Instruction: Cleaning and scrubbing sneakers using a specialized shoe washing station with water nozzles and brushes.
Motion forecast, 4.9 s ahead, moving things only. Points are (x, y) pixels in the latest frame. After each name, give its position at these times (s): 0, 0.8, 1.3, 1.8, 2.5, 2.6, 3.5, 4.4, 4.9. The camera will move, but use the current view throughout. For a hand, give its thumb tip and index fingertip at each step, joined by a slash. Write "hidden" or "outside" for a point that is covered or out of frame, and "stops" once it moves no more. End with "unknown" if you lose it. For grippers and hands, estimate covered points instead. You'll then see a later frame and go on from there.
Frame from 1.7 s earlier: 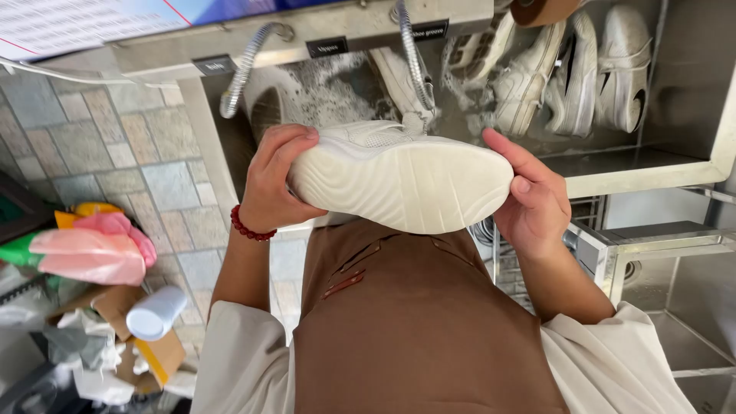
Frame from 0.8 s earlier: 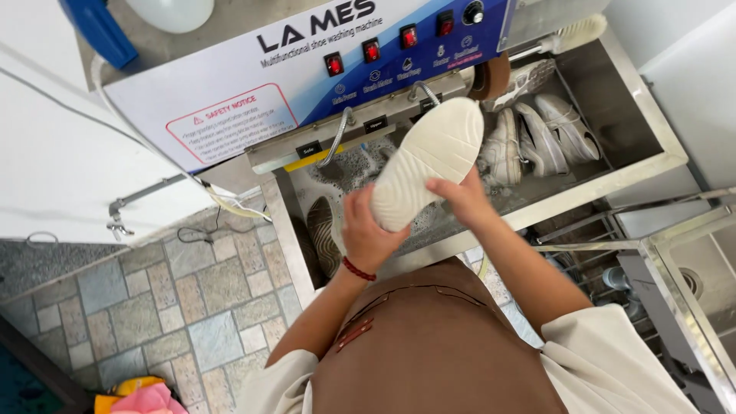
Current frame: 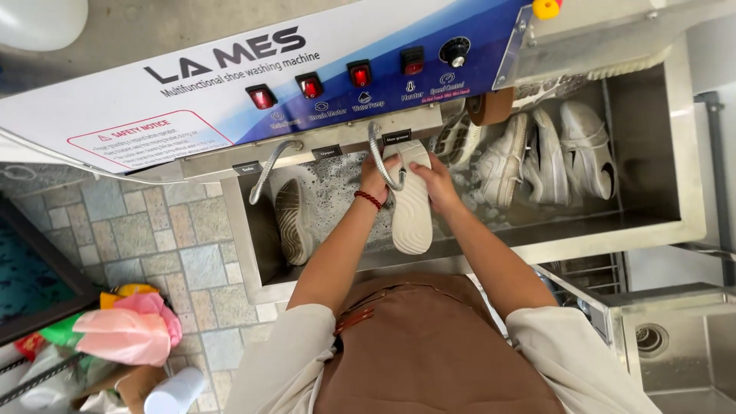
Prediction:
white sneaker with wavy cream sole: (411, 195) (403, 194) (413, 193) (413, 192) (419, 201) (416, 199) (400, 171) (415, 176) (417, 174)
left hand: (401, 159)/(398, 150) (382, 154)/(382, 152) (390, 152)/(390, 151) (387, 156)/(386, 150) (419, 174)/(404, 151) (414, 168)/(402, 151) (345, 143)/(374, 133) (372, 139)/(389, 135) (378, 141)/(391, 137)
right hand: (413, 165)/(411, 150) (402, 158)/(400, 144) (410, 157)/(412, 139) (406, 160)/(408, 141) (420, 188)/(422, 164) (411, 197)/(425, 166) (406, 213)/(420, 163) (413, 219)/(429, 173) (415, 217)/(431, 172)

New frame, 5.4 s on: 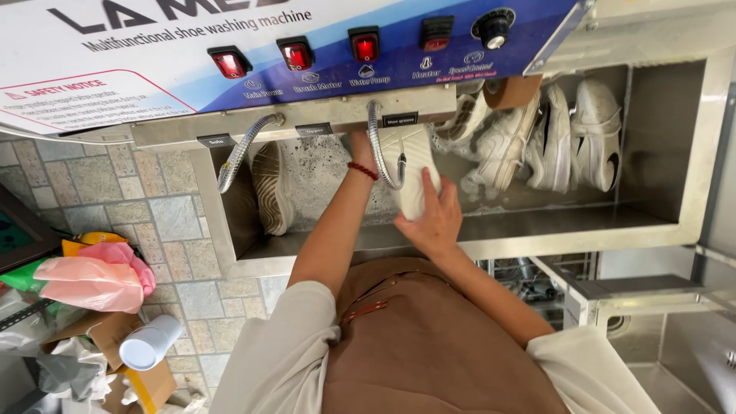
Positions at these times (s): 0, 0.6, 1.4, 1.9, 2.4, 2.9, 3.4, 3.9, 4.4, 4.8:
white sneaker with wavy cream sole: (409, 161) (418, 157) (409, 161) (404, 184) (376, 194) (403, 182) (389, 184) (384, 185) (391, 182) (394, 183)
white low-top lace-up sneaker: (505, 143) (505, 143) (505, 143) (505, 143) (505, 143) (505, 143) (521, 133) (485, 165) stops
white knit sneaker with black swoosh: (551, 139) (551, 139) (551, 139) (551, 139) (551, 139) (551, 139) (551, 139) (559, 128) (534, 140) (522, 162)
white knit sneaker with black swoosh: (596, 136) (596, 136) (596, 136) (596, 136) (596, 136) (596, 136) (596, 136) (596, 136) (596, 136) (608, 125)
left hand: (357, 116)/(381, 113) (375, 117)/(391, 116) (362, 109)/(374, 107) (356, 128)/(372, 129) (322, 150)/(344, 141) (337, 136)/(363, 122) (328, 143)/(354, 134) (325, 140)/(350, 126) (340, 142)/(362, 131) (344, 141)/(362, 134)
right hand: (406, 215)/(429, 168) (408, 202)/(434, 158) (399, 207)/(422, 164) (432, 217)/(447, 176) (452, 126)/(463, 99) (469, 149)/(490, 127) (506, 155)/(546, 136) (544, 153)/(584, 132) (527, 159)/(554, 136) (602, 131)/(644, 128)

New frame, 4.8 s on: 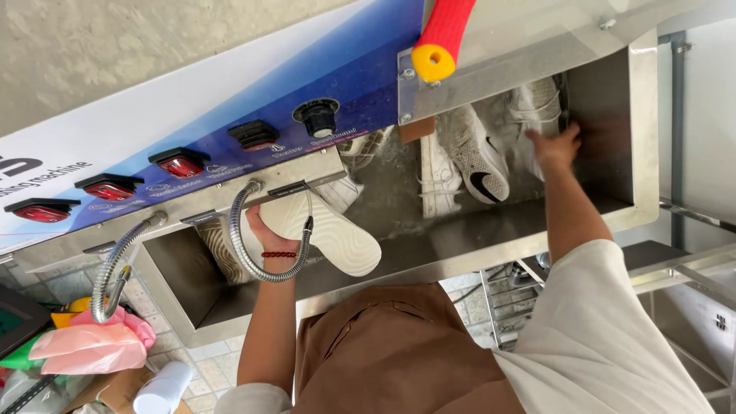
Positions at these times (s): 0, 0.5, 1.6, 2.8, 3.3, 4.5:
white sneaker with wavy cream sole: (321, 231) (326, 227) (321, 231) (342, 212) (330, 242) (330, 268)
white knit sneaker with black swoosh: (537, 121) (512, 131) (500, 163) stops
left hand: (256, 203)/(277, 188) (252, 199)/(279, 177) (233, 205)/(266, 183) (261, 180)/(283, 172) (266, 204)/(298, 189) (269, 242)/(285, 216)
right hand: (531, 130)/(572, 120) (513, 166)/(546, 137) (432, 96)/(447, 74) (336, 252)/(346, 192) (358, 288)/(353, 264) (358, 315)/(380, 269)

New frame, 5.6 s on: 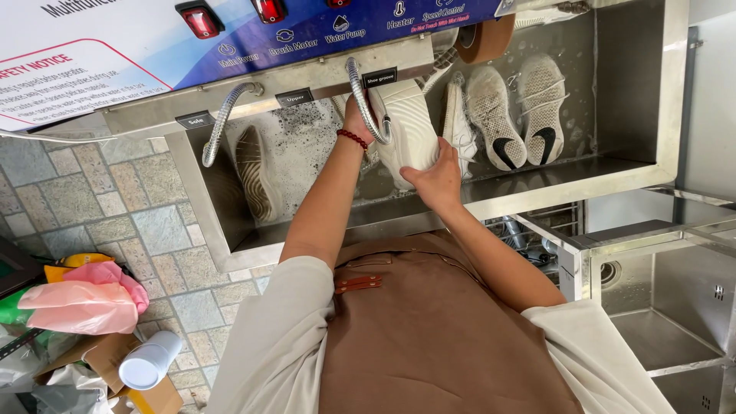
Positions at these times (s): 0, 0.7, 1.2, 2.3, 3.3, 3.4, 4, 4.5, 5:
white sneaker with wavy cream sole: (406, 130) (416, 136) (407, 129) (408, 110) (386, 106) (384, 110) (377, 121) (388, 117) (380, 120)
left hand: (366, 83)/(382, 80) (377, 98)/(388, 89) (371, 82)/(387, 83) (370, 74)/(376, 73) (355, 75)/(377, 82) (356, 79)/(377, 86) (362, 85)/(377, 95) (357, 106)/(368, 115) (354, 103)/(359, 103)
right hand: (404, 170)/(444, 138) (418, 191)/(453, 153) (410, 170)/(445, 135) (405, 134)/(446, 101) (372, 115)/(411, 76) (368, 111)/(400, 80) (370, 89)/(393, 70) (374, 105)/(408, 68) (409, 84)/(391, 89)

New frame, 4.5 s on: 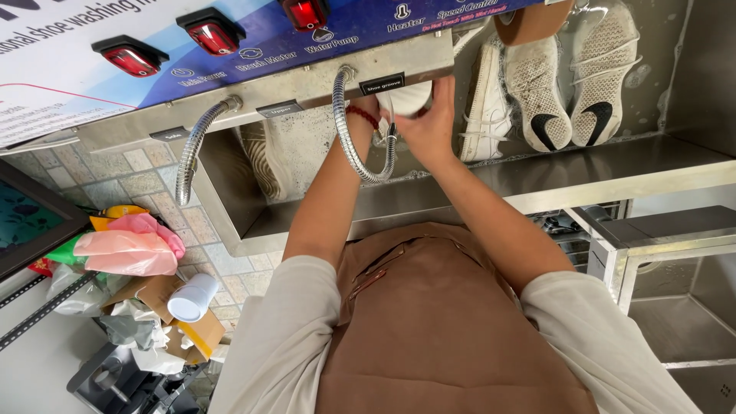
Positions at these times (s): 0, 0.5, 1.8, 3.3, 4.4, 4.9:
white sneaker with wavy cream sole: (404, 99) (395, 101) (395, 97) (384, 93) (401, 95) (399, 91)
left hand: (372, 75)/(384, 83) (367, 73)/(373, 71) (404, 81)/(398, 81) (398, 87)/(383, 99) (423, 96)/(397, 81) (421, 89)/(403, 82)
right hand: (381, 106)/(423, 61) (426, 72)/(405, 73) (410, 54)/(392, 58) (406, 81)/(399, 84) (426, 78)/(406, 78) (428, 74)/(409, 76)

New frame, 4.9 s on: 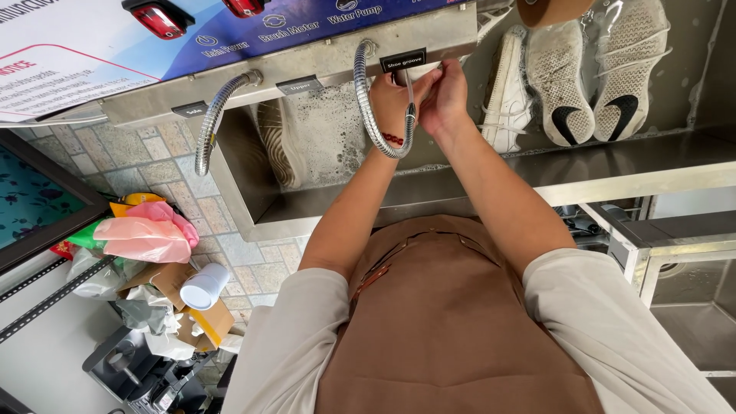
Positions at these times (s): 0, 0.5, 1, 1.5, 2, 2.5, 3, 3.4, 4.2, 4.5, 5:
white sneaker with wavy cream sole: (414, 76) (419, 85) (412, 87) (392, 86) (389, 91) (410, 98) (413, 98) (412, 109) (404, 117) (391, 149) (371, 189)
left hand: (437, 72)/(419, 66) (442, 99)/(409, 66) (436, 112)/(381, 73) (408, 76)/(384, 80) (403, 91)/(380, 84) (434, 125)/(396, 98) (429, 113)/(398, 90) (431, 139)/(402, 118) (429, 154)/(400, 122) (391, 211)/(376, 188) (326, 220)/(295, 184)
right hand: (445, 59)/(425, 61) (449, 72)/(430, 57) (443, 82)/(430, 54) (424, 60)/(402, 65) (421, 70)/(396, 72) (445, 96)/(436, 67) (453, 91)/(439, 69) (453, 30)/(412, 34) (447, 37)/(409, 39) (441, 90)/(424, 72) (425, 194)/(430, 149)

